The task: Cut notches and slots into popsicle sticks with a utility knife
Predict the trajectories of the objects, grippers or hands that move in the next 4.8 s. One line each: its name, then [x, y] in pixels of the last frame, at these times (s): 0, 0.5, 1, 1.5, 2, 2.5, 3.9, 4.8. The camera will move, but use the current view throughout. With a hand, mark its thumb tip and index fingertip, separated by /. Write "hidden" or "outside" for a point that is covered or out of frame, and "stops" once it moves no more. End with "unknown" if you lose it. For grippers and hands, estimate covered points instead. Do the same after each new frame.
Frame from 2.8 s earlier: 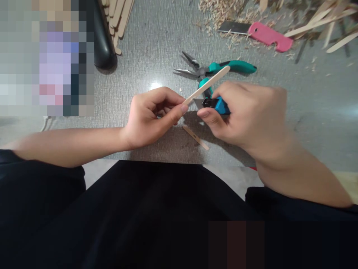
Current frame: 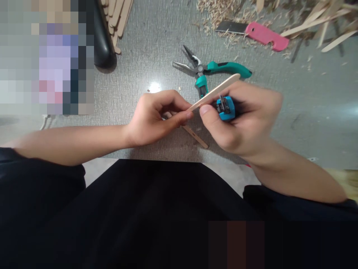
blue utility knife: [226, 108] [220, 109] [218, 98] [221, 109] [223, 110] [224, 112] [242, 86] [218, 83]
notched popsicle stick: [210, 96] [212, 100] [197, 76] [202, 86] [202, 87] [203, 89] [195, 78] [192, 74]
left hand: [196, 121]/[189, 117] [194, 124]/[190, 118] [194, 106]/[179, 107] [192, 108]/[182, 112] [189, 110]/[182, 112] [187, 106]/[181, 113] [199, 99]/[176, 105] [186, 87]/[169, 98]
right hand: [204, 107]/[207, 118] [192, 110]/[204, 119] [210, 101]/[200, 105] [207, 107]/[207, 119] [205, 104]/[212, 121] [204, 106]/[216, 122] [212, 82]/[222, 92] [204, 131]/[199, 137]

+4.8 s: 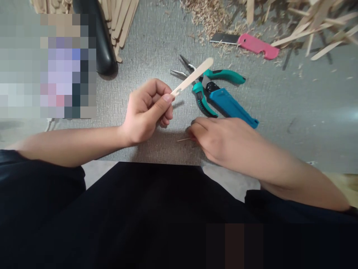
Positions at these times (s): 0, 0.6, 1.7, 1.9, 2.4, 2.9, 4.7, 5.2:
notched popsicle stick: [188, 81] [194, 88] [198, 108] [199, 106] [197, 103] [191, 106] [166, 110] [274, 31]
slotted popsicle stick: [189, 138] [199, 113] [193, 113] [189, 110] [188, 104] [190, 102] [166, 107] [268, 36]
left hand: [182, 93]/[167, 103] [185, 96]/[171, 108] [199, 114]/[183, 122] [201, 120]/[182, 123] [195, 111]/[181, 119] [184, 100]/[183, 103] outside [150, 82]/[147, 86]
right hand: [202, 134]/[197, 140] [188, 123]/[199, 105] [187, 128]/[213, 106] [184, 121]/[205, 103] [184, 121]/[204, 95] [187, 118]/[193, 97] [171, 101]/[170, 103] [279, 37]/[250, 40]

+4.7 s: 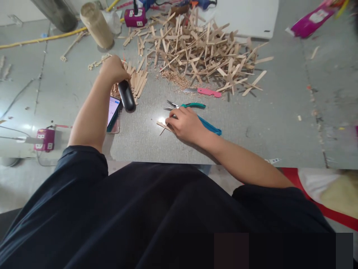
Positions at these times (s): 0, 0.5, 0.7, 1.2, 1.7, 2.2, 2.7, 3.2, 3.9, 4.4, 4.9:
blue utility knife: [207, 125] [207, 125] [207, 125] [207, 125] [207, 125] [207, 125] [207, 125] [199, 121] [168, 133] [157, 124] [169, 122]
notched popsicle stick: [165, 128] [201, 92] [206, 90] [196, 98] [186, 106] [164, 121] stops
slotted popsicle stick: [164, 126] [200, 94] [205, 90] [194, 98] [186, 106] [164, 121] stops
plain popsicle stick: hidden [159, 115] [180, 137] [156, 105] [158, 153] [154, 106] [166, 132] [170, 135] [160, 142] stops
left hand: [129, 78]/[123, 76] [154, 113]/[153, 115] [173, 138]/[170, 139] [149, 108]/[149, 111] [155, 152]/[152, 154] [149, 113]/[147, 116] [160, 135]/[163, 134] [164, 140]/[163, 139] [154, 143]/[155, 140] [149, 168]/[159, 143] [149, 166]/[162, 142]
right hand: [168, 122]/[168, 124] [205, 94]/[198, 94] [209, 90]/[202, 91] [198, 96]/[189, 95] [191, 102]/[182, 105] [172, 120]/[170, 125] [193, 106]/[196, 109] [200, 126]/[201, 121] [172, 126]/[177, 130] [167, 133]/[162, 120] [165, 137]/[164, 126]

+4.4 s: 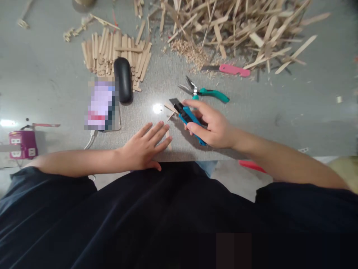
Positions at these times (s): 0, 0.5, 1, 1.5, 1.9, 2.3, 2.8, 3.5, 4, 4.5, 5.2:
blue utility knife: [191, 121] [192, 115] [197, 135] [197, 134] [195, 132] [196, 130] [198, 127] [200, 128] [202, 127] [204, 128] [201, 132]
left hand: [159, 167]/[170, 137] [160, 165]/[173, 137] [155, 167]/[175, 146] [154, 168]/[174, 146] [156, 164]/[173, 145] [158, 166]/[170, 146] [153, 167]/[172, 147] [157, 163]/[176, 142] stops
right hand: [184, 127]/[177, 111] [188, 135]/[184, 119] [185, 150]/[175, 141] [175, 142]/[181, 144] [176, 141]/[181, 143] [175, 142]/[181, 144] [179, 143]/[177, 142] [182, 144]/[175, 143] [183, 145]/[173, 141] [183, 144]/[176, 143] [183, 142]/[177, 142]

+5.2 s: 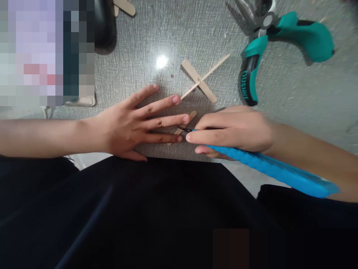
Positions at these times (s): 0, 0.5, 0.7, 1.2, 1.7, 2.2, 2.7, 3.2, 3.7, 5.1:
blue utility knife: [260, 164] [244, 169] [237, 167] [249, 162] [250, 161] [253, 159] [262, 160] [272, 162] [240, 168] [233, 165]
plain popsicle stick: [182, 127] [179, 125] [175, 124] [174, 127] [173, 129] [173, 130] [173, 129] [172, 129] [176, 121] [172, 117]
left hand: [148, 155]/[181, 136] [145, 155]/[182, 135] [144, 155]/[179, 134] [141, 153]/[180, 138] [142, 155]/[180, 140] [143, 156]/[169, 133] [141, 152]/[175, 137] [144, 153]/[178, 136] [143, 151]/[178, 133] [143, 153]/[173, 133]
right hand: [196, 142]/[186, 141] [191, 151]/[184, 143] [187, 148]/[177, 141] [194, 152]/[182, 145] [194, 151]/[182, 144] [195, 151]/[181, 143] [193, 143]/[180, 140] [200, 146]/[189, 141] [192, 143]/[186, 144] [189, 141]/[183, 134]

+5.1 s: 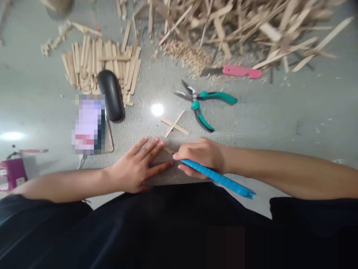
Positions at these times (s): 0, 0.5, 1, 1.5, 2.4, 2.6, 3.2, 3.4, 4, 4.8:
blue utility knife: [213, 176] [210, 173] [208, 169] [207, 167] [206, 178] [207, 176] [207, 175] [211, 173] [211, 176] [210, 173]
left hand: [151, 185]/[171, 161] [158, 184]/[164, 155] [157, 185]/[161, 152] [158, 185]/[163, 151] [159, 185]/[164, 151] [160, 184]/[164, 151] [161, 186]/[163, 152] [162, 186]/[164, 152] [158, 186]/[166, 153] [158, 166]/[163, 151]

